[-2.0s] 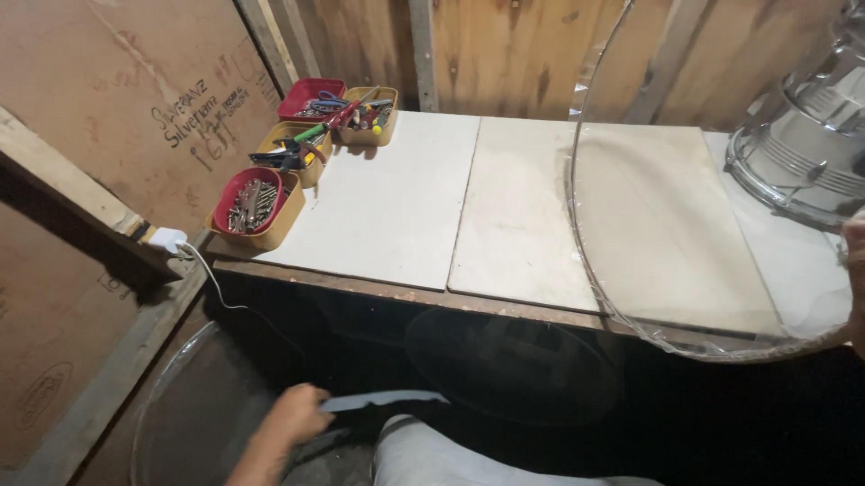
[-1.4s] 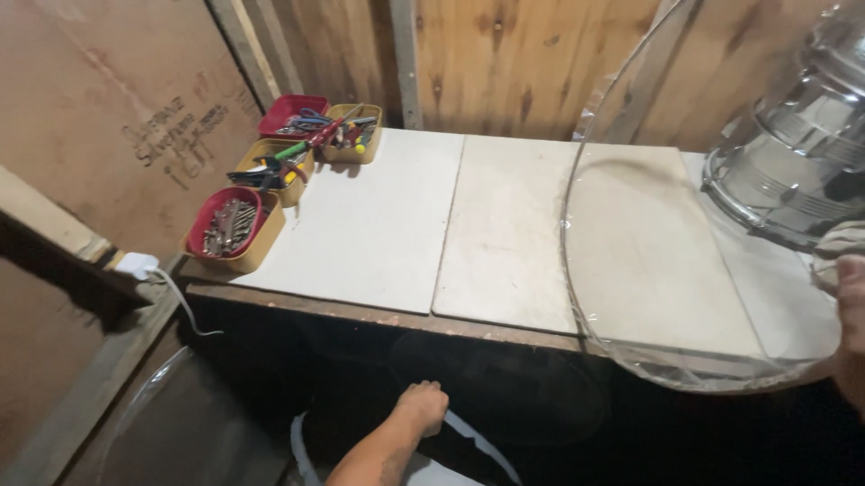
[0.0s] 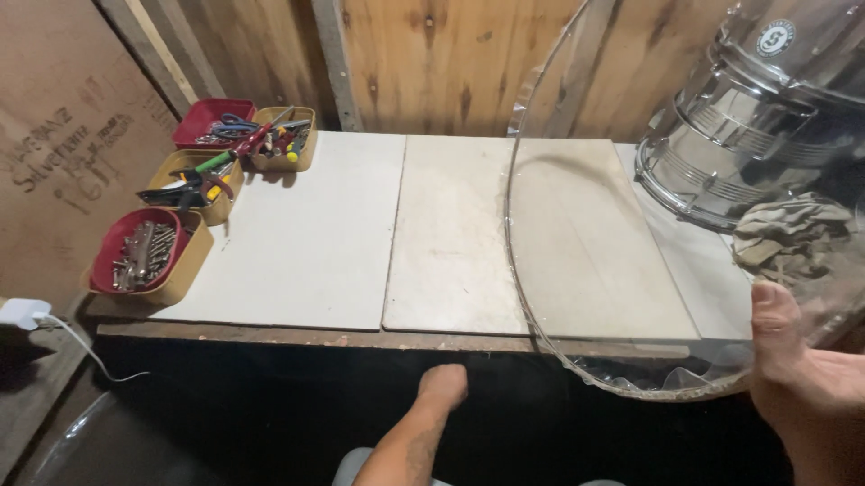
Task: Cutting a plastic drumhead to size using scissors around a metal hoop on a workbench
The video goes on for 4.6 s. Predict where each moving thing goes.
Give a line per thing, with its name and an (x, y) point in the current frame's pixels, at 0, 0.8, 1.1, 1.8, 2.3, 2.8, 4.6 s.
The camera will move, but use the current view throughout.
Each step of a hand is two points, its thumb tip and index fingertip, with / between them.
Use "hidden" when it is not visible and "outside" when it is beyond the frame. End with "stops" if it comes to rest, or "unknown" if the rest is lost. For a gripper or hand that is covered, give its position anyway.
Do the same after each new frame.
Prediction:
clear plastic drumhead on metal hoop: (689, 175) (559, 291) (520, 266) (503, 255) (490, 246) (504, 214) (499, 236)
left hand: (456, 386)/(459, 386) (349, 425)/(340, 413) (431, 392)/(421, 352) (461, 394)/(465, 346) (445, 410)/(466, 351) (452, 402)/(471, 359) (239, 151)/(240, 157)
right hand: (766, 277)/(762, 293) (554, 390)/(549, 396) (508, 362)/(501, 369) (515, 371)/(518, 338) (539, 360)/(516, 337) (521, 385)/(521, 349) unknown

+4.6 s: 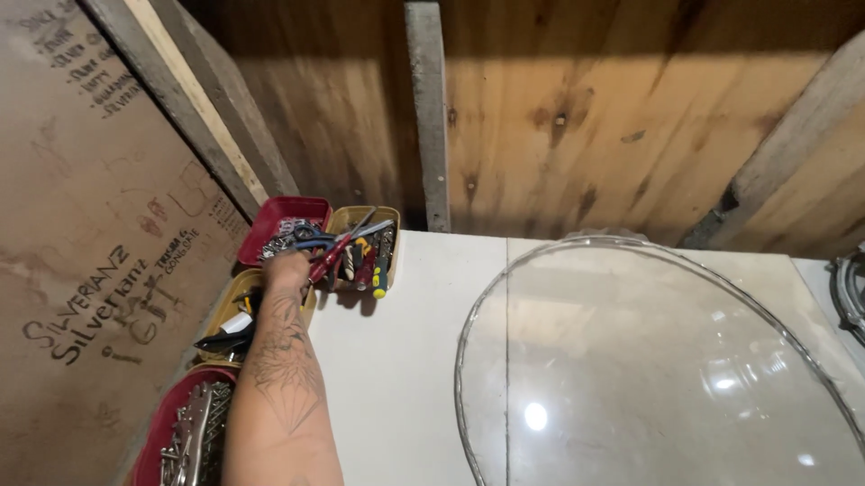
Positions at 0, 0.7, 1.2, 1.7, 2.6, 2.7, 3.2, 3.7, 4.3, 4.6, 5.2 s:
clear plastic drumhead on metal hoop: (662, 418) (662, 418) (662, 418) (662, 418) (662, 418) (662, 418) (650, 410) (634, 407) (633, 407) (629, 422) outside
scissors with dark blue handles: (328, 239) (242, 192) (386, 484) outside outside outside outside outside outside outside outside
left hand: (311, 253)/(311, 257) (259, 186)/(258, 173) (374, 462)/(377, 445) outside outside outside outside outside outside outside outside

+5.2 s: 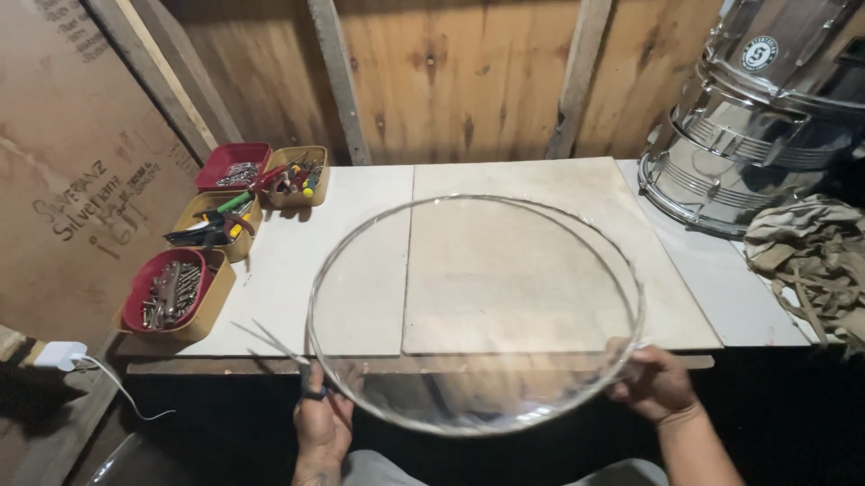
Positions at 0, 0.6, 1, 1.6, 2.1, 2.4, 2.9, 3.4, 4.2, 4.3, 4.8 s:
clear plastic drumhead on metal hoop: (474, 313) (491, 293) (486, 285) (485, 271) (514, 277) (508, 291) (506, 290) (493, 298) (494, 284) (497, 287) (500, 289)
scissors with dark blue handles: (297, 360) (325, 344) (355, 359) (426, 348) (408, 381) (324, 368) (294, 370) (318, 351) (375, 362) (386, 364) (405, 375)
left hand: (316, 365)/(335, 358) (366, 362)/(362, 353) (402, 383)/(394, 370) (471, 392)/(451, 368) (447, 400)/(430, 389) (354, 369)/(359, 369) (313, 370)/(343, 361) (352, 352)/(358, 356) (416, 387)/(409, 378) (431, 398)/(422, 386) (445, 411)/(429, 399)
right hand: (635, 354)/(616, 358) (561, 412)/(551, 346) (561, 378)/(536, 393) (530, 356)/(511, 355) (556, 356)/(573, 358) (572, 387)/(584, 382) (698, 325)/(692, 328) (595, 369)/(607, 359) (522, 418)/(539, 395) (508, 412)/(516, 363) (521, 377)/(507, 376)

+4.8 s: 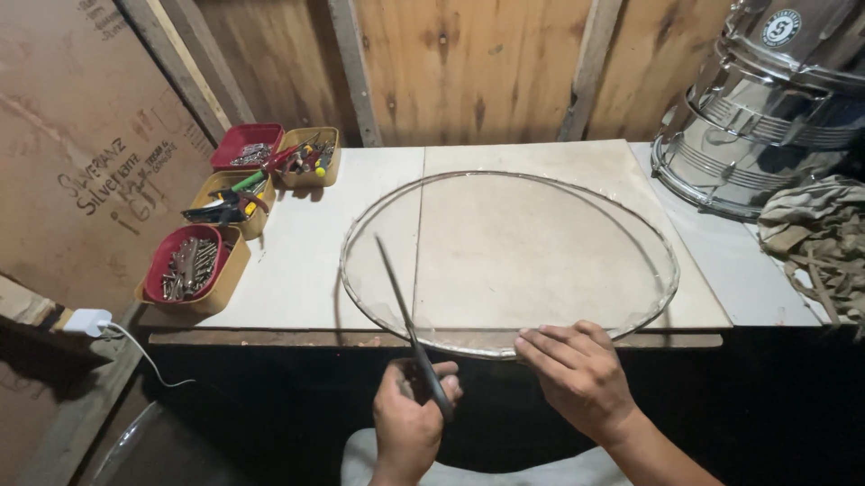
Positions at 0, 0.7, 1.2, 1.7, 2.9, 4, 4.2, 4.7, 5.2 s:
clear plastic drumhead on metal hoop: (510, 265) (515, 266) (521, 271) (525, 271) (520, 272) (504, 280) stops
scissors with dark blue handles: (416, 346) (420, 336) (434, 352) (446, 346) (446, 352) (435, 389) (432, 393) (428, 376) (438, 373)
left hand: (455, 380)/(439, 369) (387, 384)/(386, 340) (389, 387)/(402, 365) (404, 378)/(412, 360) (402, 379)/(398, 366) (377, 421)/(372, 414) (374, 424)/(375, 419) (389, 419)/(371, 407) (369, 409)/(377, 396)
right hand: (530, 346)/(517, 346) (537, 372)/(548, 334) (555, 360)/(548, 354) (563, 355)/(558, 355) (555, 355)/(551, 357) (571, 370)/(564, 349) (558, 381)/(556, 374) (555, 353)/(556, 353) (539, 356)/(542, 360)

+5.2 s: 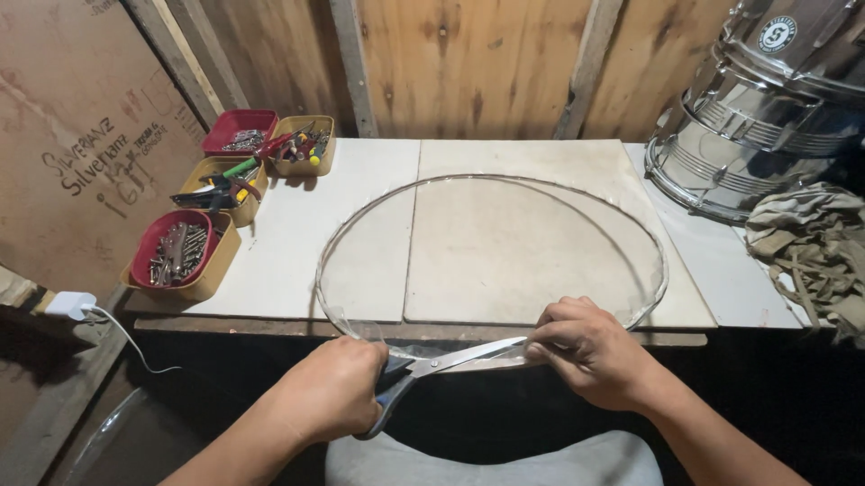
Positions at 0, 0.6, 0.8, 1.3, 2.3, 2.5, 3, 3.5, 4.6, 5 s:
clear plastic drumhead on metal hoop: (492, 271) (493, 272) (494, 269) (495, 269) (493, 270) (492, 270) (492, 270) (489, 269) (470, 273) (467, 274)
scissors with dark blue handles: (427, 366) (428, 363) (425, 365) (436, 363) (401, 367) (401, 365) (418, 363) (429, 366) (396, 370) (408, 369)
left hand: (356, 400)/(365, 387) (382, 404)/(368, 385) (382, 409)/(368, 387) (369, 401)/(374, 387) (354, 406)/(335, 391) (355, 402)/(336, 389) (358, 392)/(354, 385) (373, 403)/(366, 389) (327, 397)/(329, 391) (341, 399)/(342, 389)

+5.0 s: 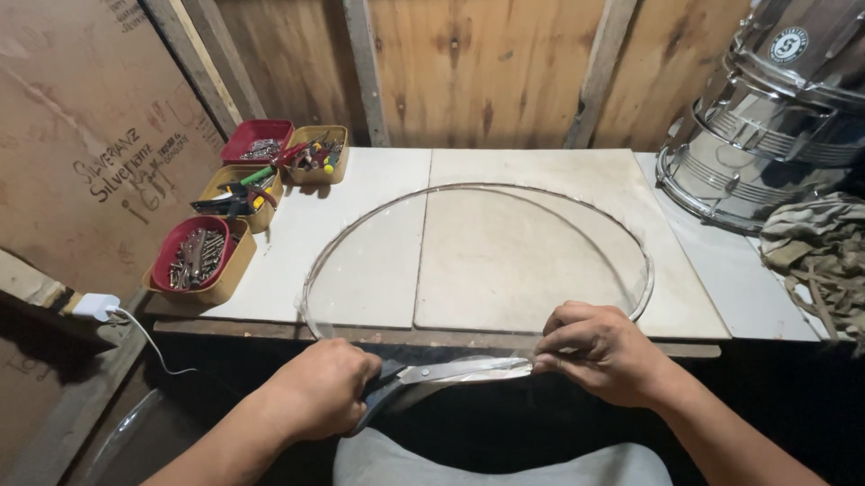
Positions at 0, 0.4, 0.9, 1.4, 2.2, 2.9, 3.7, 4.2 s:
clear plastic drumhead on metal hoop: (477, 281) (492, 277) (517, 277) (520, 273) stops
scissors with dark blue handles: (418, 374) (428, 368) (417, 358) (428, 356) (440, 356) (413, 352) (412, 353) (438, 360)
left hand: (352, 403)/(353, 392) (369, 392)/(370, 386) (355, 380)/(353, 369) (362, 375)/(371, 369) (380, 378)/(389, 369) (343, 377)/(346, 367) (342, 374)/(350, 363) (369, 382)/(372, 373)
right hand: (534, 363)/(535, 363) (535, 367)/(538, 366) (597, 363)/(588, 340) (592, 351)/(592, 355) (584, 346)/(582, 347) (586, 350)/(587, 350) stops

